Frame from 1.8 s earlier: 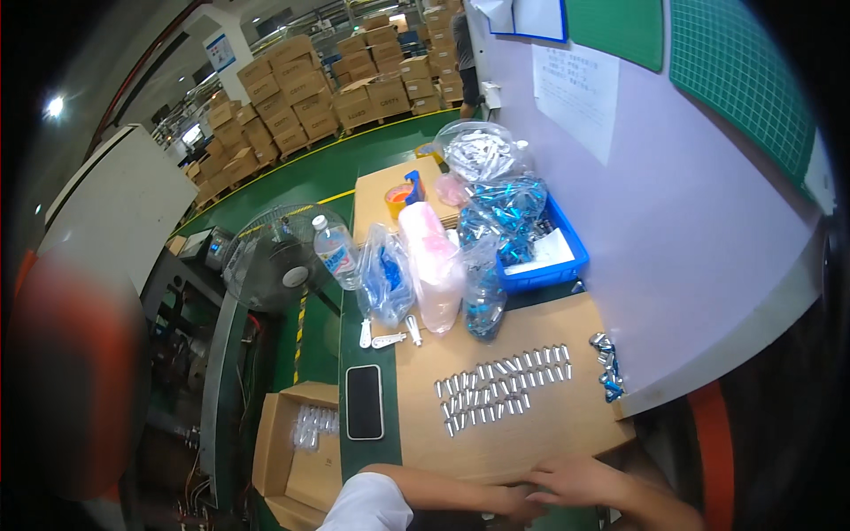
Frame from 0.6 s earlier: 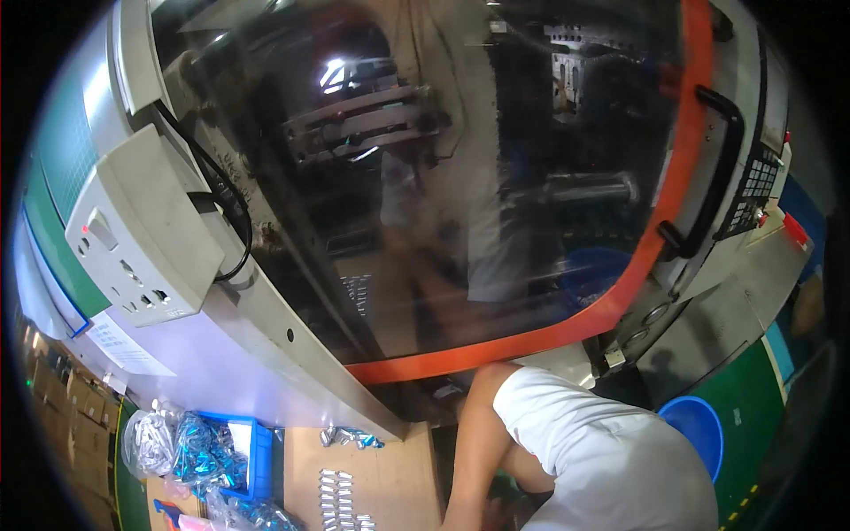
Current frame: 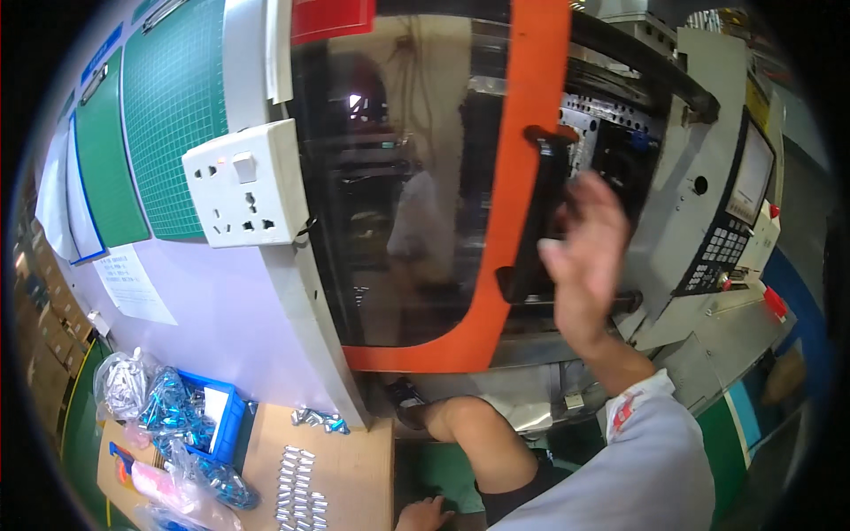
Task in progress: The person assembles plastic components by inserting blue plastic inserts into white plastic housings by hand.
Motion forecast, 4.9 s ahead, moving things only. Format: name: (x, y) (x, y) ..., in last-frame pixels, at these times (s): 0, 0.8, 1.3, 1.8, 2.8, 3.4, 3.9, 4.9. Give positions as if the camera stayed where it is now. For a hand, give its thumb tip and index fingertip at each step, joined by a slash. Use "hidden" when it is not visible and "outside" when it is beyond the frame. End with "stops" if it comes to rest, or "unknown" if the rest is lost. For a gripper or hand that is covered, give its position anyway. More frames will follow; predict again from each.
orange sliding safety door: (432, 192) (357, 81) (366, 349) stops
white molded handle with silver inlay: hidden hidden hidden hidden (512, 131) (544, 134) (401, 424) outside
white molded handle with silver inlay: hidden hidden hidden hidden hidden (549, 140) (446, 448) (328, 515)
white plastic sprue: hidden hidden hidden hidden hidden (544, 150) (423, 444) outside
left hand: (453, 512)/(442, 495) (446, 530)/(441, 514) (416, 485)/(423, 474) (413, 491)/(413, 482) (402, 506)/(402, 492) (413, 493)/(407, 485) (420, 483)/(402, 468) outside
right hand: (555, 241)/(606, 176) (396, 303)/(424, 205) (496, 210)/(488, 194) (509, 147)/(514, 141) (504, 144)/(502, 142) (535, 138)/(532, 138) (450, 462)/(431, 449) (368, 527)/outside

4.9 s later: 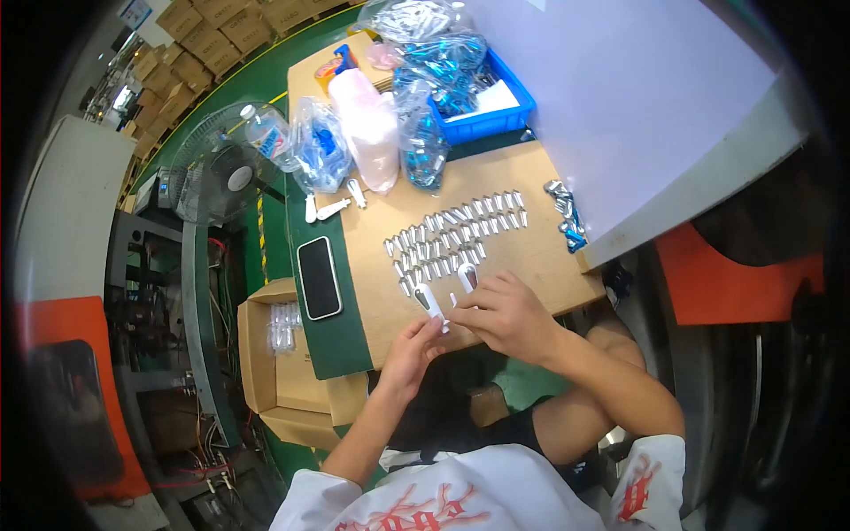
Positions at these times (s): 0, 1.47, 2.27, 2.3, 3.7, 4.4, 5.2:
white molded handle with silver inlay: (426, 300) (413, 324) stops
white molded handle with silver inlay: (469, 277) (475, 343) (477, 373) (478, 374) (453, 318) stops
white plastic sprue: (450, 313) (458, 322) (463, 342) (463, 343) (502, 272) (618, 365) hidden
left hand: (435, 321)/(443, 321) (416, 338)/(407, 339) (451, 350)/(462, 356) (452, 351)/(463, 358) (431, 364)/(444, 355) (421, 349)/(420, 337) (422, 381)/(425, 376)
right hand: (473, 326)/(458, 316) (478, 329)/(475, 322) (469, 340)/(469, 331) (468, 340)/(468, 332) (515, 268)/(511, 257) (634, 379)/(640, 371) outside

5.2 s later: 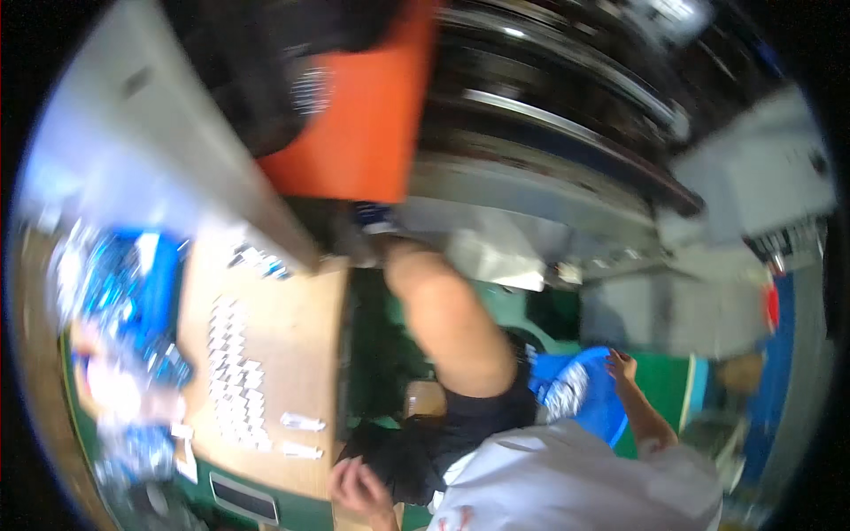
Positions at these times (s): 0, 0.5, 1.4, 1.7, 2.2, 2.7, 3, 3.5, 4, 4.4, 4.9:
silver metal insert: (251, 364) (251, 364) (251, 360) (249, 401) (401, 405) (494, 456) (487, 471) (514, 390) (641, 51) outside outside
silver metal insert: (252, 373) (252, 373) (251, 370) (261, 411) (415, 425) (455, 488) (462, 501) (499, 422) (666, 309) hidden hidden
left hand: (359, 467)/(354, 462) (389, 464)/(384, 461) (388, 467)/(382, 463) (346, 467)/(331, 466) (416, 423)/(386, 410) (444, 478)/(441, 455) (446, 496)/(446, 464) (480, 418)/(480, 398) (591, 335)/(646, 245) unknown
right hand: (611, 349)/(610, 352) (303, 378)/(291, 372) (272, 360)/(267, 362) (267, 389)/(265, 389) (431, 383)/(423, 389) (525, 426)/(480, 422) (518, 438)/(473, 440) (528, 382)/(517, 363) (639, 62)/(617, 50) outside outside

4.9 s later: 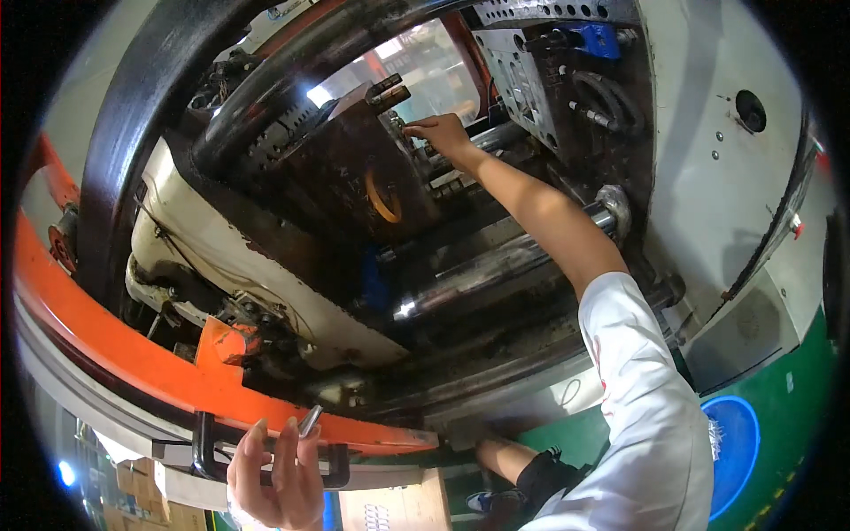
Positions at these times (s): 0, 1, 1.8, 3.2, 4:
silver metal insert: (309, 421) (321, 432) (327, 426) (391, 122) (392, 124)
left hand: (291, 433)/(275, 425) (303, 445)/(282, 438) (312, 434)/(299, 436) (336, 504)/(286, 453) (314, 523)/(276, 465)
right hand: (406, 131)/(406, 128) (420, 157)/(391, 132) (361, 423)/(336, 404) (396, 128)/(404, 126) (415, 146)/(394, 126)

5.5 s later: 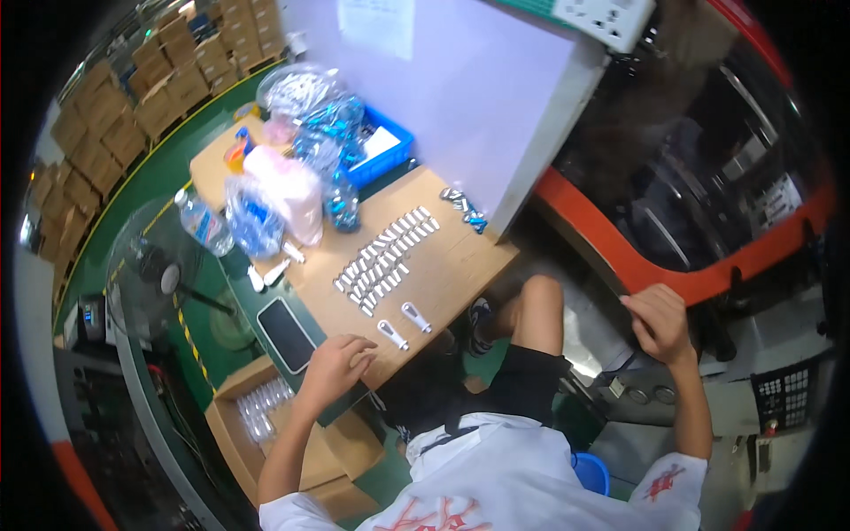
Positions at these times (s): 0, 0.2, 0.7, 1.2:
white molded handle with silver inlay: (416, 316) (416, 316) (418, 332) (418, 333)
left hand: (373, 360)/(374, 351) (368, 369)/(367, 360) (362, 397)/(359, 387) (393, 360)/(393, 351)
right hand: (637, 315)/(630, 300) (523, 302)/(503, 294) (428, 327)/(416, 326) (427, 329)/(423, 324)

